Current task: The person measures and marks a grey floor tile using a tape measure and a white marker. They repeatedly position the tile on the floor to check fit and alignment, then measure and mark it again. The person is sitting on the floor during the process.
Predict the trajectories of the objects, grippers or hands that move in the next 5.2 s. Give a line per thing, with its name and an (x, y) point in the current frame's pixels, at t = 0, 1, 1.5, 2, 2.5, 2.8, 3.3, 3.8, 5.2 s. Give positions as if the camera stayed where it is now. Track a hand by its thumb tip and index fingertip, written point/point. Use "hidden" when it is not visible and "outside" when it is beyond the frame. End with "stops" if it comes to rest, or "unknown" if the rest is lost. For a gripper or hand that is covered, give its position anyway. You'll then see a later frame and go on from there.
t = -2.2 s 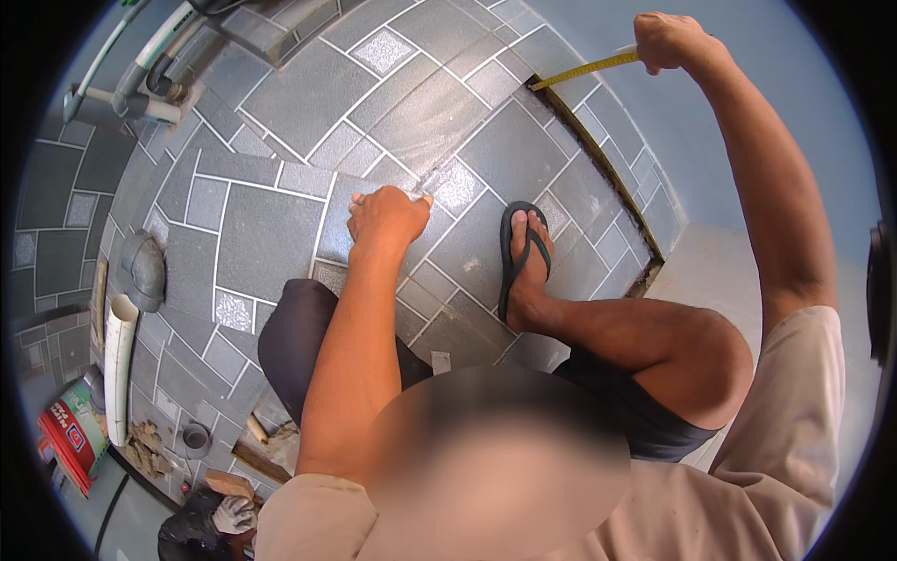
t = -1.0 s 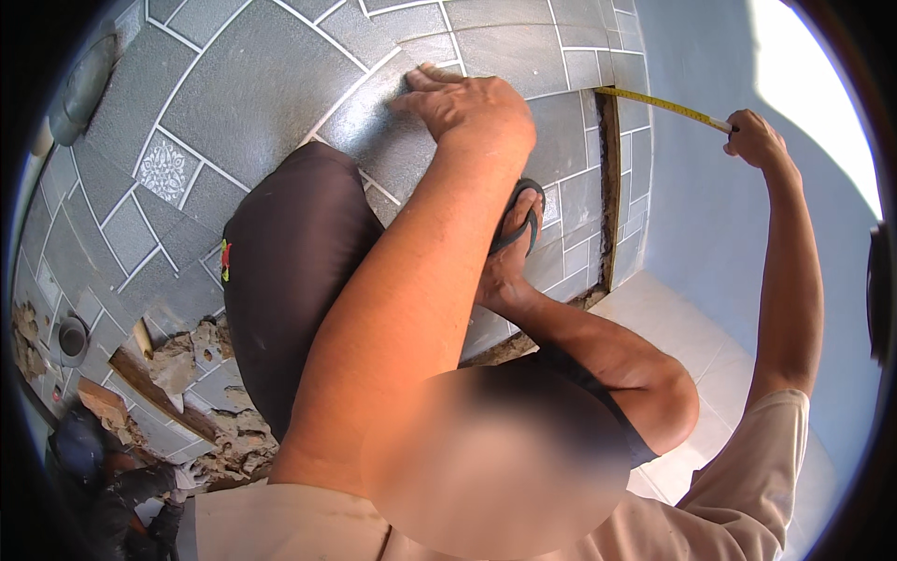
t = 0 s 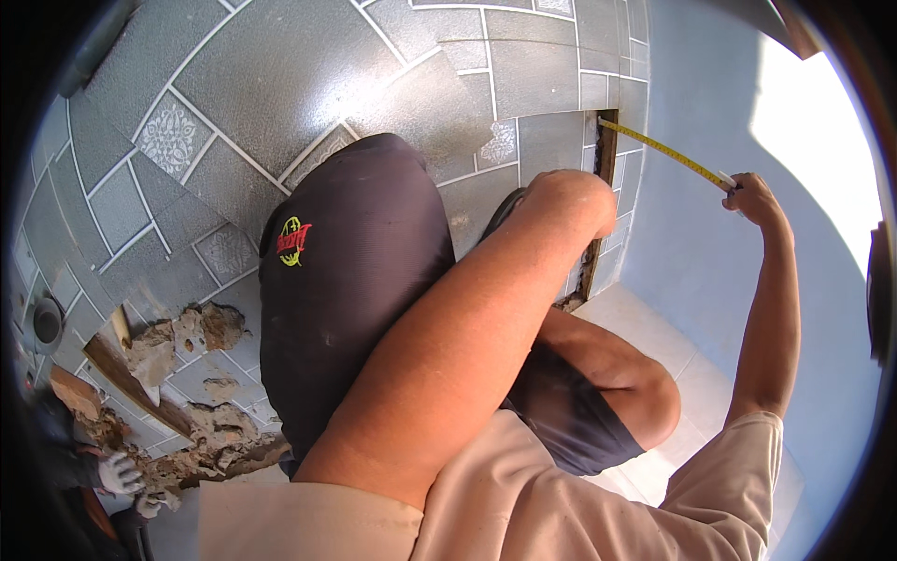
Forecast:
teal and pink tape measure with yellow blade: (725, 187) (696, 278) (674, 217) (576, 145) (260, 192) (299, 240) (284, 151) (284, 125) (193, 122)
black marker with white cap: (730, 181) (711, 270) (693, 199) (634, 113) (513, 41) (504, 64) (450, 79) (459, 118) (463, 12)
grey patterned floor tile: (287, 98) (287, 98) (287, 98) (287, 98) (287, 98) (287, 98) (285, 78) (324, 85) (320, 88)
left hand: (574, 219)/(571, 219) (600, 49)/(615, 65) (590, 17)/(609, 36) outside/(560, 7) (185, 123)/(213, 124) (295, 139)/(305, 155) (309, 59)/(306, 77) (301, 41)/(294, 59) (227, 36)/(217, 55)
right hand: (729, 207)/(730, 198) (689, 291)/(682, 254) (672, 226)/(671, 167) (592, 111)/(576, 102) (500, 58)/(504, 62) (488, 92)/(494, 101) (448, 109)/(466, 98) (459, 148)/(474, 129) (463, 35)/(465, 18)

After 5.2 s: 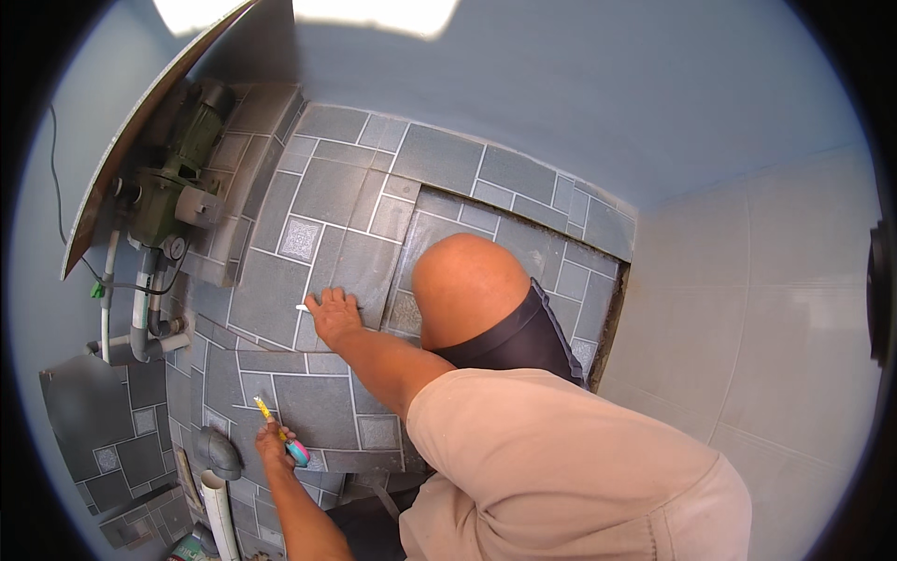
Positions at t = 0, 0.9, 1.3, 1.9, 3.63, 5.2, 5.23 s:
teal and pink tape measure with yellow blade: (296, 450) (264, 393) (258, 390) (257, 387) (257, 388) (369, 387) (376, 383)
black marker with white cap: (304, 307) (331, 301) (335, 298) (220, 311) (209, 335) (357, 380) (360, 380)
left hand: (269, 416)/(275, 424) (243, 363)/(241, 371) (239, 363)/(235, 372) (239, 366)/(234, 371) (238, 367)/(232, 372) (321, 363)/(335, 354) (317, 360)/(332, 351)
right hand: (318, 315)/(311, 302) (344, 321)/(324, 292) (348, 320)/(326, 290) (209, 329)/(220, 330) (223, 357)/(222, 351) (361, 417)/(364, 377) (366, 416)/(366, 375)

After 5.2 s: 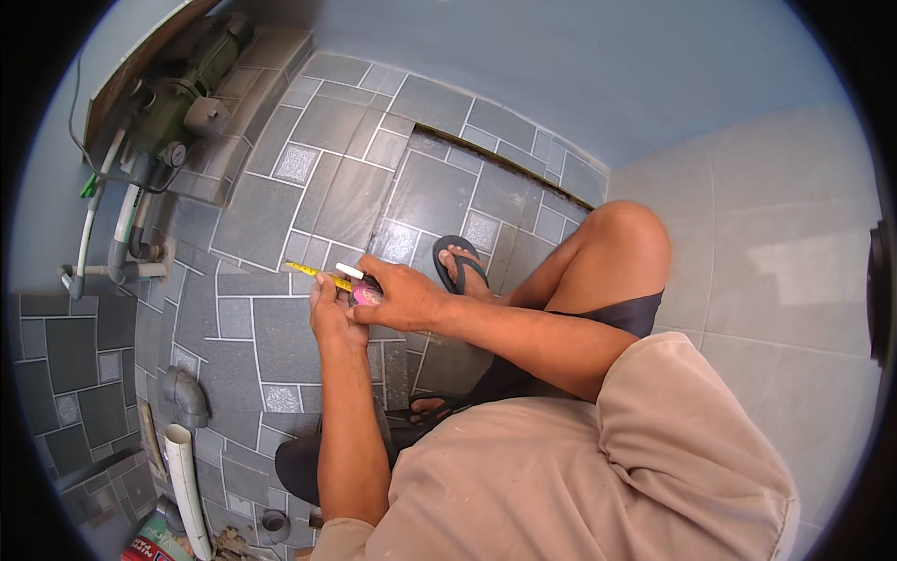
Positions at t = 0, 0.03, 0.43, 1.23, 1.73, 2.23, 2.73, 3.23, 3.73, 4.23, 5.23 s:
teal and pink tape measure with yellow blade: (364, 293) (373, 288) (495, 179) (632, 181) (620, 176) (599, 170) (589, 165) (599, 164) (601, 161) (599, 149) (386, 379)
black marker with white cap: (357, 275) (360, 274) (477, 168) (602, 169) (592, 171) (577, 167) (577, 165) (579, 161) (573, 151) (567, 140) (390, 304)
grey patterned floor tile: (287, 344) (287, 344) (293, 348) (302, 338) (305, 336) (311, 340) stops
left hand: (314, 271)/(328, 267) (312, 268)/(325, 264) (323, 286)/(292, 288) (328, 364)/(267, 337) stops
right hand: (359, 312)/(363, 276) (365, 309)/(366, 273) (494, 195)/(492, 181) (621, 184)/(620, 175) (609, 178)/(609, 169) (593, 171)/(595, 163) (592, 166)/(594, 162) (592, 165)/(593, 158) (590, 162)/(594, 156) (575, 151)/(584, 148) (377, 324)/(385, 309)

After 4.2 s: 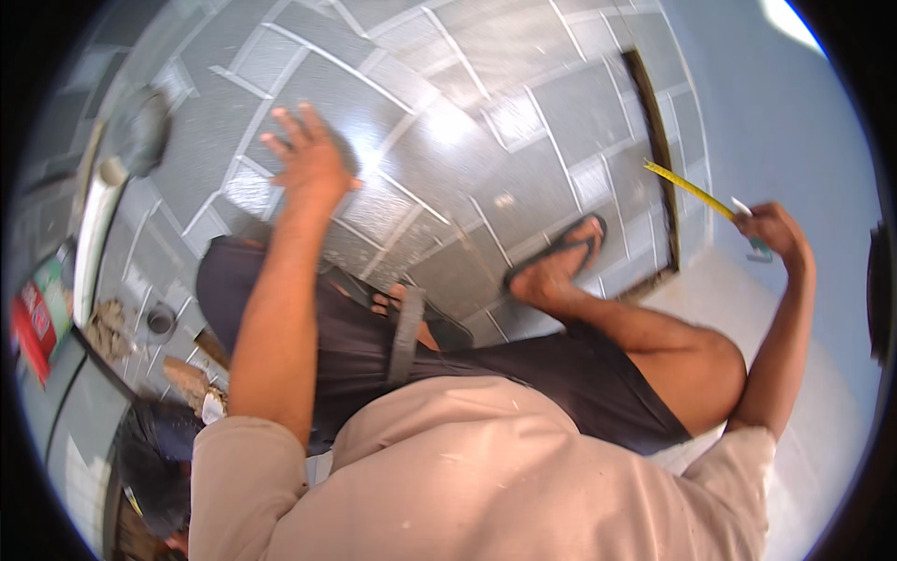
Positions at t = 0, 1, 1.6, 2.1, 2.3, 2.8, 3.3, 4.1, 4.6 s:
teal and pink tape measure with yellow blade: (757, 245) (392, 251) (428, 285) (426, 282) (422, 280) (410, 272) (407, 273) (343, 189) (219, 131)
black marker with white cap: (743, 208) (475, 176) (533, 172) (574, 167) (561, 135) (510, 123) (506, 125) (603, 40) (451, 101)
grey patterned floor tile: (336, 157) (336, 157) (336, 157) (336, 157) (336, 157) (336, 157) (336, 157) (336, 157) (324, 137)
left hand: (355, 180)/(304, 106) (400, 179)/(420, 207) (452, 228)/(447, 259) (451, 231)/(446, 263) (450, 233)/(444, 264) (444, 231)/(436, 264) (442, 232)/(434, 265) (359, 125)/(365, 145) (220, 84)/(218, 98)
right hand: (743, 225)/(744, 228) (442, 185)/(459, 175) (503, 176)/(502, 180) (553, 151)/(536, 164) (540, 118)/(529, 132) (495, 154)/(493, 150) (493, 159)/(490, 151) (572, 37)/(568, 38) (415, 118)/(421, 117)

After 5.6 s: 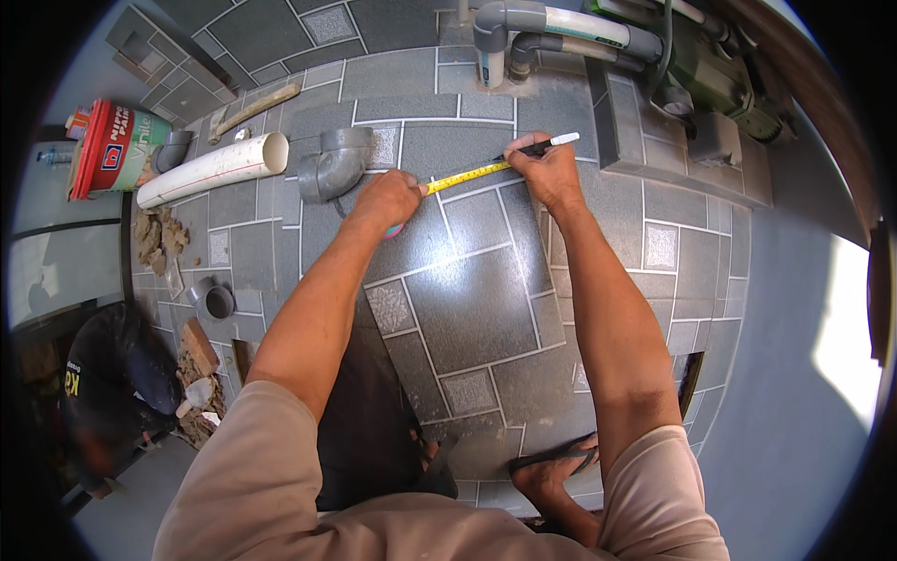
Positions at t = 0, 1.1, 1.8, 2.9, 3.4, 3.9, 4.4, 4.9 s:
teal and pink tape measure with yellow blade: (395, 227) (395, 232) (397, 232) (470, 429) (464, 450) (462, 439) (463, 444) (462, 450)
black marker with white cap: (542, 146) (538, 145) (541, 148) (633, 411) (600, 394) (618, 397) stops
left hand: (424, 190)/(412, 193) (425, 192)/(413, 193) (426, 190)/(413, 193) (515, 404)/(496, 411) (502, 422)/(481, 432) (495, 413)/(478, 421) (499, 418)/(481, 427) (499, 420)/(482, 434)
right hand: (509, 155)/(511, 153) (506, 158)/(508, 155) (508, 157)/(510, 154) (615, 415)/(614, 407) (575, 402)/(578, 396) (606, 395)/(592, 393) (592, 392)/(594, 387) (600, 390)/(600, 385)

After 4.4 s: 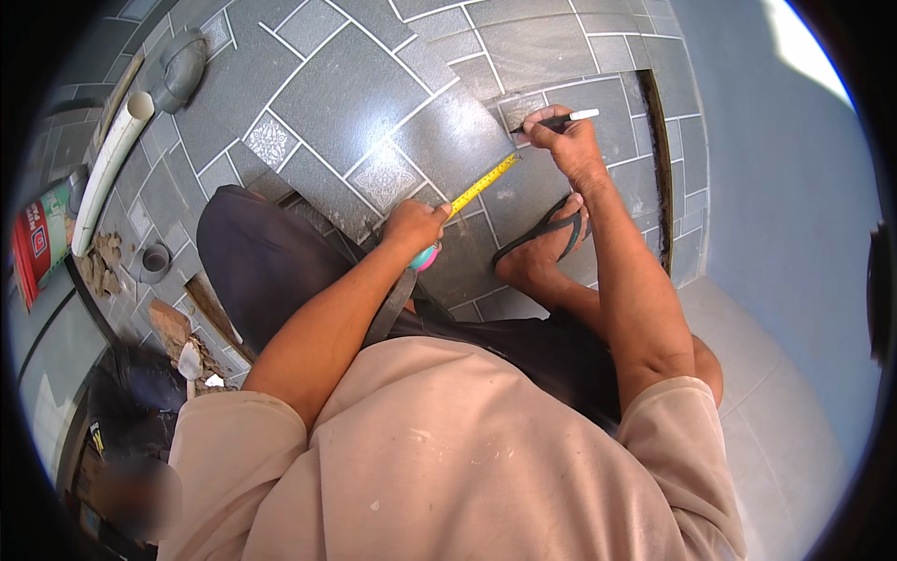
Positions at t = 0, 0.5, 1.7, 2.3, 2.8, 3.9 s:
teal and pink tape measure with yellow blade: (425, 257) (422, 261) (422, 258) (422, 257) (426, 257) (226, 180)
black marker with white cap: (558, 121) (563, 125) (530, 132) (530, 131) (536, 134) (496, 153)
left hand: (448, 210)/(435, 230) (446, 209)/(437, 235) (446, 209)/(435, 232) (450, 210)/(437, 233) (452, 216)/(436, 234) (205, 168)/(212, 191)
right hand: (528, 128)/(529, 124) (537, 123)/(536, 119) (506, 152)/(506, 148) (507, 152)/(506, 148) (509, 156)/(508, 151) (492, 165)/(495, 159)

